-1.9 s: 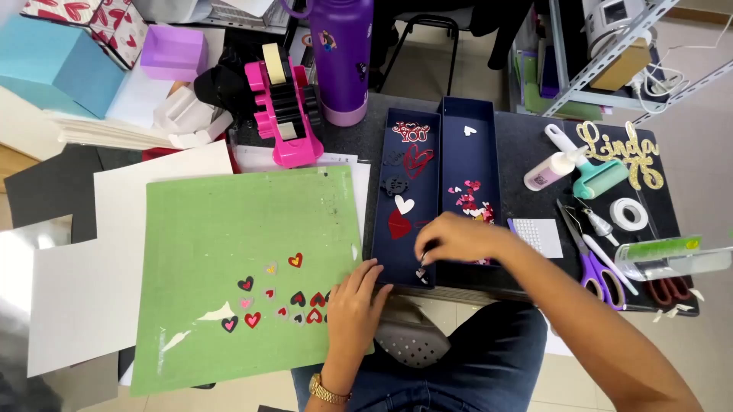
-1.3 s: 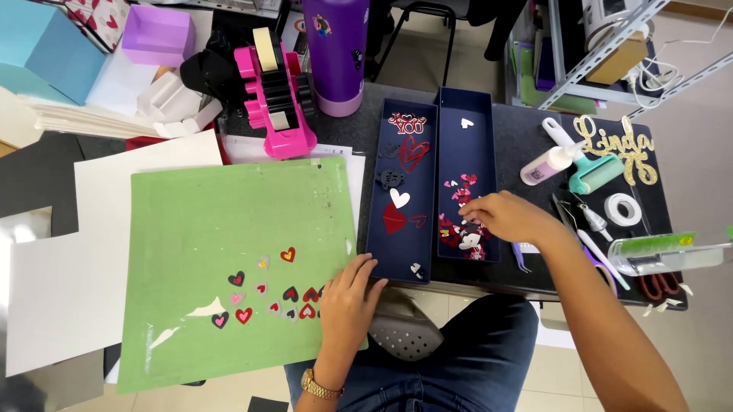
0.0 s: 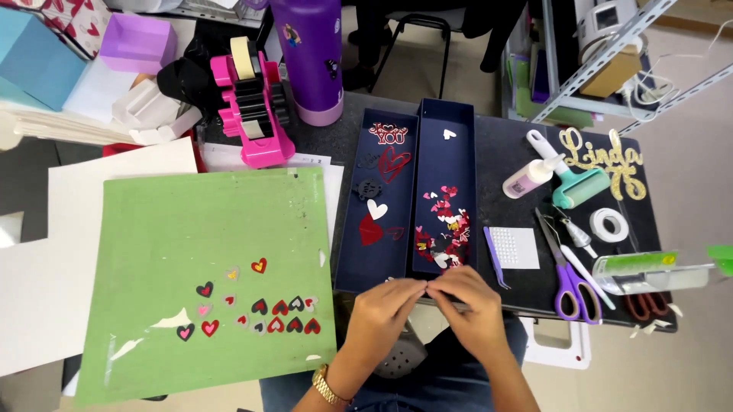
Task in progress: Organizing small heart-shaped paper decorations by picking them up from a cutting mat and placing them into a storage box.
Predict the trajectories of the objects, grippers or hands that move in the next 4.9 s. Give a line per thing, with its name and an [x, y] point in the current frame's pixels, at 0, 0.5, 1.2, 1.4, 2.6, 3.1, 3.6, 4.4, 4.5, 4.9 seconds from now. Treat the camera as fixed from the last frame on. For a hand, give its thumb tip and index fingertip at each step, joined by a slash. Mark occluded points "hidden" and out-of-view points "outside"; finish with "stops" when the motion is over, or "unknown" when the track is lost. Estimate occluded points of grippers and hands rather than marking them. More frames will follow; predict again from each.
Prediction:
small red paper heart: [428, 287] [401, 279] [369, 269] [359, 266] stops
left hand: [422, 295]/[425, 283] [371, 268]/[375, 262] [393, 262]/[395, 252] [376, 267]/[369, 245] [333, 261]/[335, 252] [324, 257]/[329, 252] stops
right hand: [429, 291]/[427, 287] [487, 267]/[489, 263] [488, 268]/[486, 266] [451, 277]/[437, 266] [396, 269]/[373, 273] [387, 273]/[379, 268] [384, 278]/[373, 271] [387, 278]/[380, 281] [389, 274]/[371, 273] [388, 279]/[377, 277]

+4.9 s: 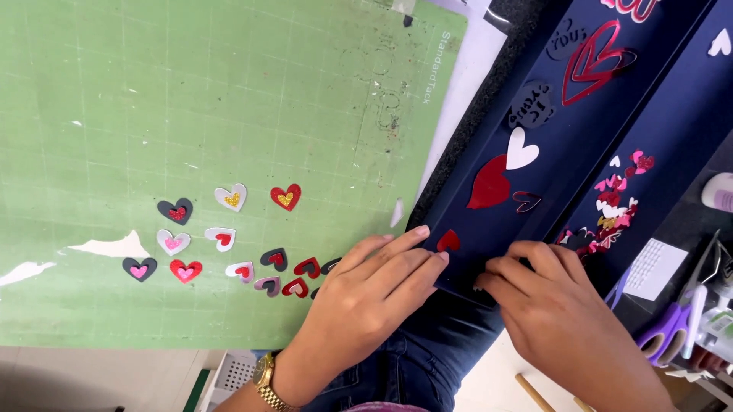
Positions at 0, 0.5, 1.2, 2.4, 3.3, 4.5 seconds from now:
left hand: [430, 276]/[443, 260] [431, 275]/[442, 260] [433, 276]/[441, 261] [495, 307]/[494, 313] [584, 291]/[574, 306] [452, 285]/[436, 290]
right hand: [498, 299]/[478, 282] [499, 303]/[479, 298] [484, 313]/[465, 294] [623, 276]/[624, 272] [637, 296]/[638, 309] [479, 305]/[483, 287]

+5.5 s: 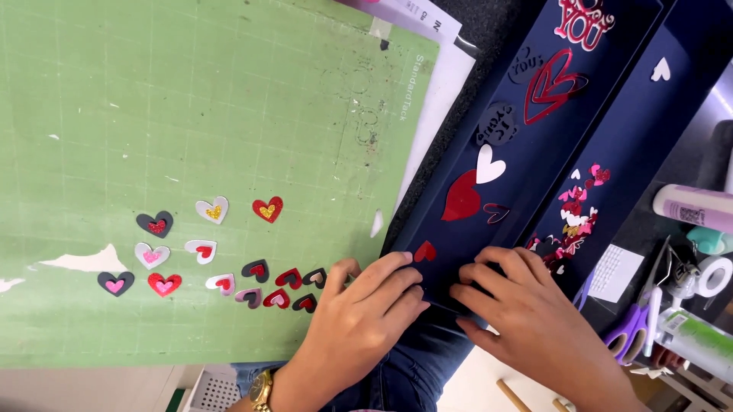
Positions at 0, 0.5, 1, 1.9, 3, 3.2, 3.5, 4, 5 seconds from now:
right hand: [458, 321]/[455, 297] [458, 320]/[453, 288] [454, 312]/[460, 302] [448, 309]/[452, 300] [452, 313]/[464, 306] [455, 313]/[464, 292] [450, 314]/[460, 298] [454, 315]/[466, 308] [456, 287]/[462, 274]

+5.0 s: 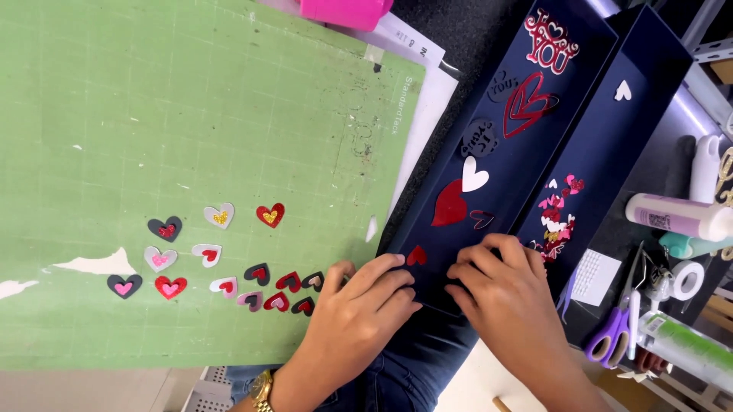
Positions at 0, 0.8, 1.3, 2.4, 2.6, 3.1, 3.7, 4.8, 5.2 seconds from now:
white paper heart: hidden hidden hidden [514, 273] [514, 273] [514, 273] [514, 273] [444, 280] [460, 286]
black paper heart: hidden hidden hidden [549, 276] [557, 287] [508, 276] hidden hidden hidden
left hand: [420, 298]/[402, 302] [411, 325]/[417, 315] [379, 394]/[384, 383] [538, 281]/[550, 266] [555, 287]/[553, 290] [501, 280]/[505, 276] [557, 302]/[564, 290] [460, 285]/[456, 282] [569, 295]/[575, 279]
right hand: [447, 288]/[452, 275] [448, 295]/[451, 292] [449, 282]/[457, 284] [565, 317]/[575, 315] [577, 321]/[579, 320] [580, 323]/[576, 322] [575, 319]/[572, 312] [574, 321]/[566, 316] [570, 316]/[564, 311]

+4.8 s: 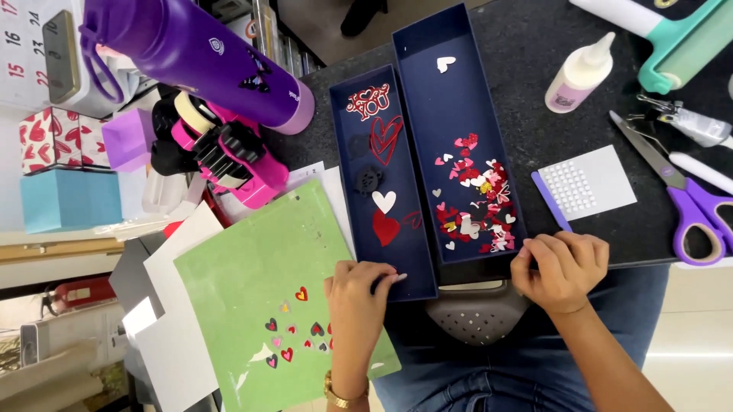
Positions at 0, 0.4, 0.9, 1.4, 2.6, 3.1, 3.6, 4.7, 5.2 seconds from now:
black paper heart: hidden hidden hidden hidden hidden hidden hidden [432, 252] [488, 226]
left hand: [394, 276]/[396, 275] [464, 234]/[456, 221] [475, 241]/[471, 242] [387, 257]/[389, 254] [483, 217]/[475, 219] [470, 219]/[474, 212] [482, 232]/[470, 214] [432, 252]/[427, 240] [483, 230]/[489, 219]
right hand: [530, 245]/[528, 245] [529, 243]/[523, 242] [529, 244]/[522, 242] [531, 249]/[526, 251] [529, 247]/[523, 247] [531, 249]/[524, 247] [533, 250]/[525, 249] [530, 248]/[526, 249] [493, 262]/[495, 232]

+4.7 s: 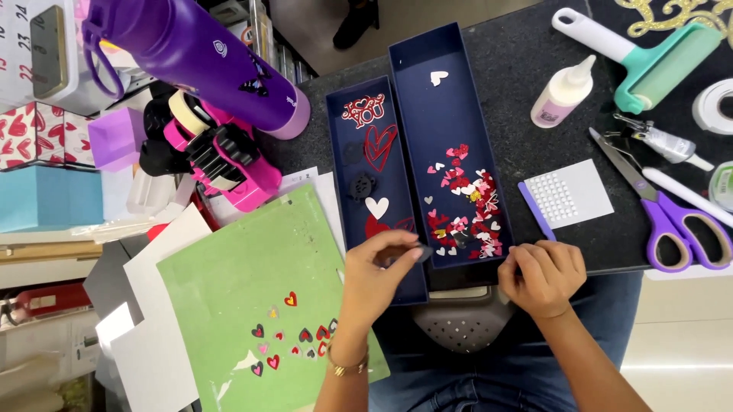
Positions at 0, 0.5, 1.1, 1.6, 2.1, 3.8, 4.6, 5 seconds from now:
black paper heart: [423, 252] [476, 227] [468, 226] [393, 252] hidden hidden hidden hidden
left hand: [423, 252]/[418, 240] [471, 231]/[477, 220] [459, 226]/[461, 216] [391, 255]/[391, 247] [445, 257]/[445, 248] [460, 247]/[452, 246] [365, 282]/[372, 273] [404, 271]/[413, 268]
right hand: [514, 250]/[511, 251] [480, 262]/[482, 233] [481, 264]/[480, 243] [488, 266]/[494, 249] [470, 269]/[468, 237] outside [497, 256]/[512, 256] [496, 253]/[506, 255]

